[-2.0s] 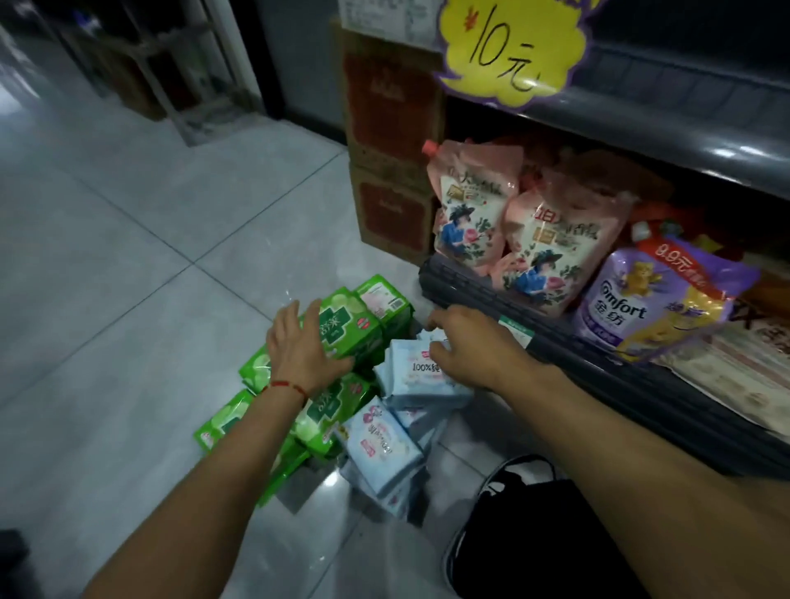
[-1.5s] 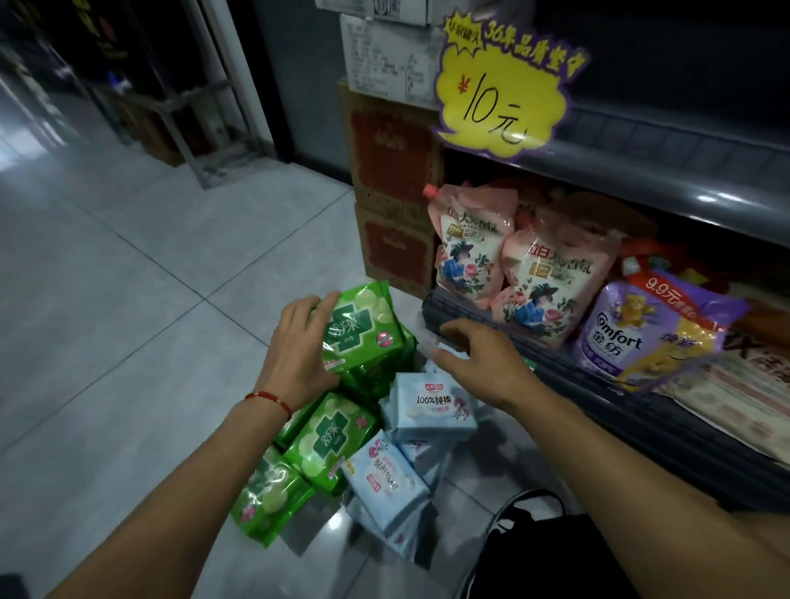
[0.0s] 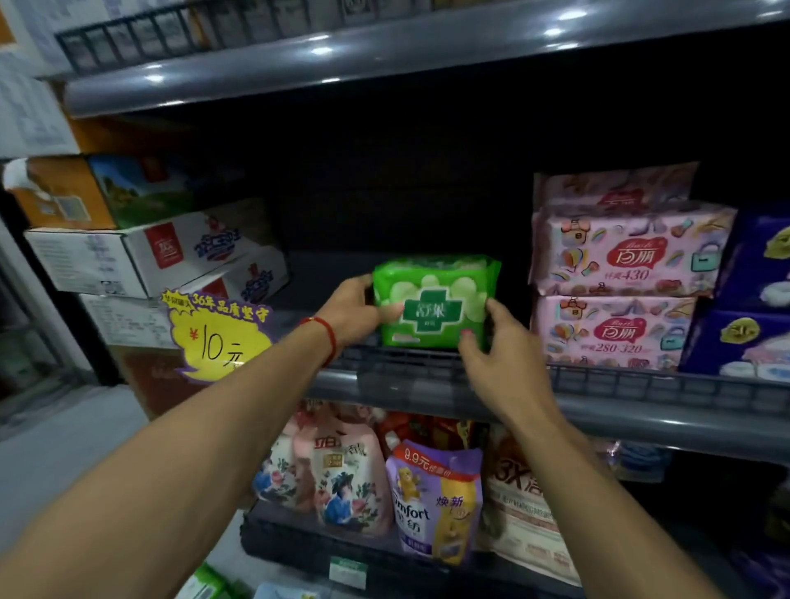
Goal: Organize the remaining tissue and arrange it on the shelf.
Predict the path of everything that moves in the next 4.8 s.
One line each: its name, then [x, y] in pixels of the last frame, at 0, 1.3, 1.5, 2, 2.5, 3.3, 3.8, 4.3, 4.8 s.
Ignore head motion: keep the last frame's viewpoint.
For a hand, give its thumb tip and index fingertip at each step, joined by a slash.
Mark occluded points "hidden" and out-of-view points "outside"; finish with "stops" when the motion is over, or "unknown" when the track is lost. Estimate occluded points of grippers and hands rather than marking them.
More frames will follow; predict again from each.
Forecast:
green tissue pack: [432, 305] [481, 275] [482, 273] [480, 272] [481, 264] stops
left hand: [404, 313]/[399, 292] [464, 281]/[445, 265] [457, 288]/[468, 275] [447, 292]/[460, 269] [216, 486]/[225, 469] outside outside outside outside
right hand: [465, 333]/[478, 306] [510, 343]/[512, 339] [508, 341]/[509, 337] [504, 339]/[502, 327] [298, 483]/[292, 466] outside outside outside outside

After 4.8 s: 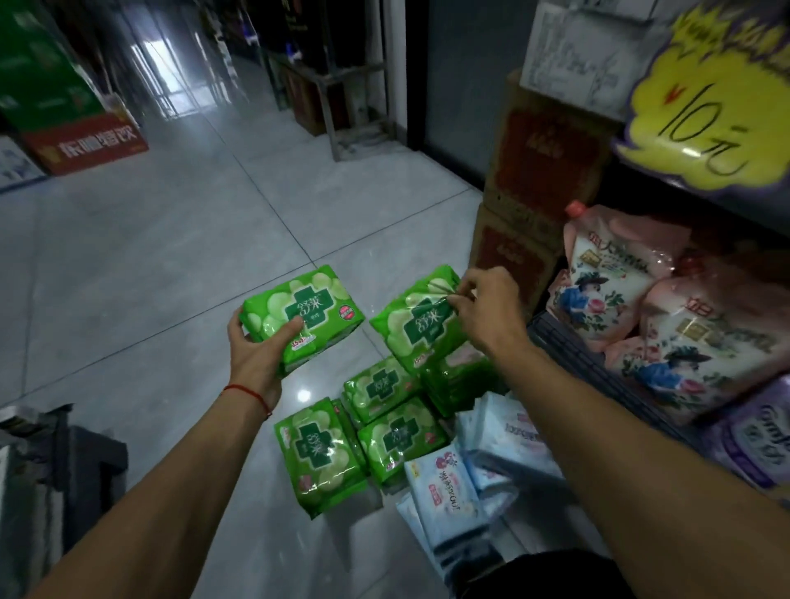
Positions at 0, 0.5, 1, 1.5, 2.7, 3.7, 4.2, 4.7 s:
green tissue pack: [302, 315] [531, 288] outside outside outside hidden hidden hidden
green tissue pack: [423, 321] [665, 302] outside hidden hidden outside outside outside
left hand: [305, 322]/[258, 301] [548, 271]/[523, 247] outside outside outside outside outside outside
right hand: [452, 295]/[456, 302] [752, 268]/[765, 295] outside unknown

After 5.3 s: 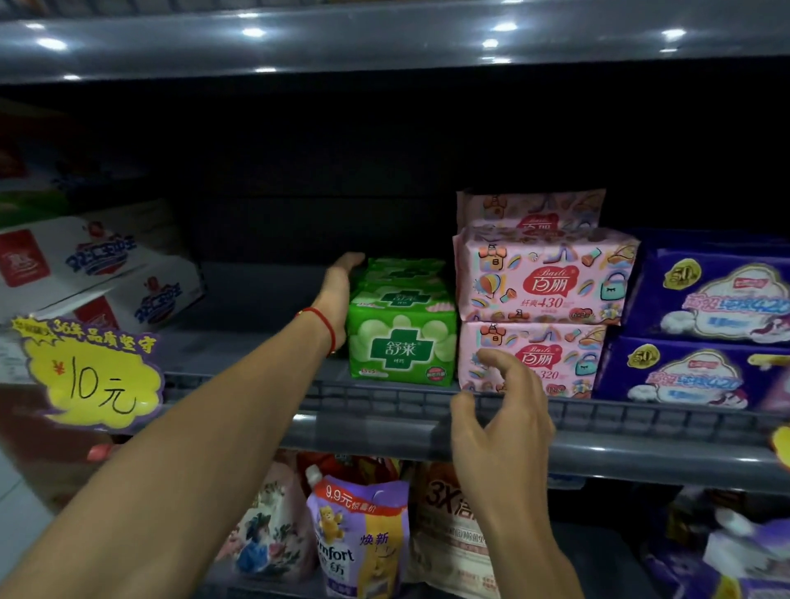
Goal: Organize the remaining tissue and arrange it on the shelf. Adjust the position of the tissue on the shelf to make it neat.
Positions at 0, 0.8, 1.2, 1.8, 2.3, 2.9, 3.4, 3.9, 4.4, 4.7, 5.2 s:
green tissue pack: hidden hidden hidden outside outside outside outside outside [178, 568] [256, 530] [332, 528]
green tissue pack: hidden hidden outside outside outside outside outside outside [24, 571] [137, 540] [211, 521]
left hand: [368, 256]/[386, 277] [270, 304]/[285, 282] outside outside outside outside outside outside outside/[100, 586] outside/[200, 552] [226, 502]/[232, 453]
right hand: [461, 390]/[478, 350] [378, 435]/[372, 399] outside outside outside outside/[177, 556] [129, 598]/[216, 514] [160, 560]/[156, 559] [281, 498]/[242, 517] [337, 476]/[269, 504] [409, 476]/[362, 474]

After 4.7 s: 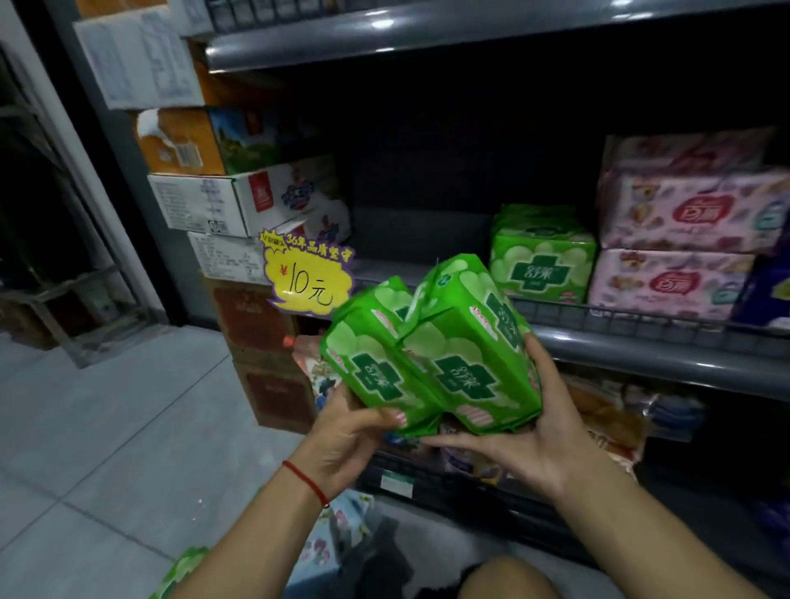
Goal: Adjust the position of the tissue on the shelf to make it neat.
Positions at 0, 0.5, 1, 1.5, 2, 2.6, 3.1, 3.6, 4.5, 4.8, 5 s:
green tissue pack: [472, 346] [522, 350] [616, 319] [606, 298] [601, 300] [596, 287] [531, 179] [545, 190] [555, 185] stops
green tissue pack: [374, 361] [416, 359] [470, 192] [539, 185] [548, 182] [583, 161] hidden hidden hidden hidden hidden
left hand: [408, 428]/[405, 380] [434, 341]/[417, 326] [453, 194]/[451, 184] [523, 184]/[513, 192] [545, 192]/[524, 200] [566, 282]/[547, 264] [499, 186]/[472, 170] [530, 202]/[504, 187] [533, 197]/[490, 173] [421, 339]/[429, 307] [303, 496]/[308, 463]
right hand: [515, 332]/[455, 354] [571, 336]/[529, 338] [651, 301]/[683, 282] [644, 297]/[672, 264] [634, 287]/[648, 271] [643, 271]/[649, 263] [646, 282]/[640, 264] [613, 320]/[620, 288] [599, 331]/[609, 294] [562, 348]/[561, 316] [467, 392]/[463, 370]

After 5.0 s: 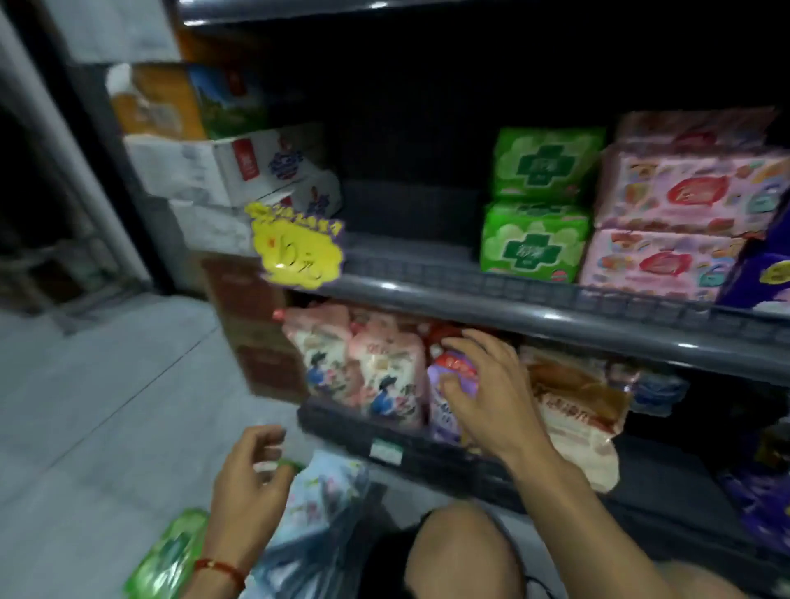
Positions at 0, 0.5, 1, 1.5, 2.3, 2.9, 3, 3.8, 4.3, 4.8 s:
green tissue pack: [170, 558] [170, 558] outside outside [175, 532] [131, 541] [129, 536] [500, 279] [588, 285] [611, 273]
green tissue pack: hidden outside outside outside outside outside outside [372, 212] [520, 173] [536, 179]
left hand: [285, 472]/[289, 441] outside outside outside outside outside outside [351, 214]/[340, 213] [496, 180]/[485, 171] [537, 203]/[493, 162]
right hand: [447, 373]/[444, 351] [215, 536]/[220, 503] outside outside [178, 511]/[233, 440] [179, 496]/[196, 481] [184, 489]/[197, 475] [547, 272]/[526, 274] [639, 272]/[628, 270] [684, 247]/[662, 251]

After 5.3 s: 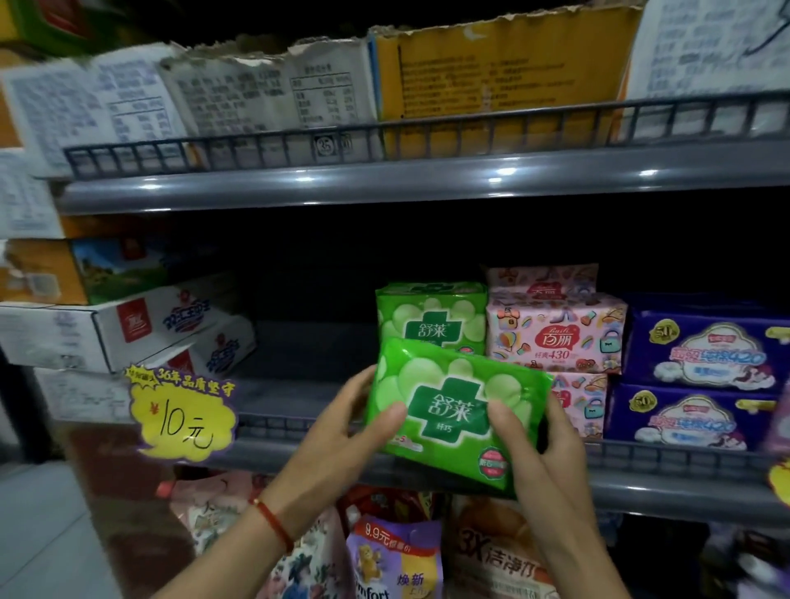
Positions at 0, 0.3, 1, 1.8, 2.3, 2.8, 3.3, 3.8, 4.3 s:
green tissue pack: [454, 411] [347, 313] [367, 244] [435, 243] stops
left hand: [406, 401]/[396, 369] [310, 332]/[310, 313] [342, 268]/[325, 262] [419, 255]/[392, 253] [415, 246]/[401, 258] [405, 258]/[409, 264] [401, 259]/[405, 264] [298, 419]/[298, 396] outside
right hand: [491, 408]/[499, 378] [401, 345]/[435, 294] [434, 395]/[434, 370] [464, 363]/[469, 316] [452, 250]/[456, 229] [451, 256]/[457, 250] [493, 293]/[486, 282] [376, 424]/[373, 378] outside

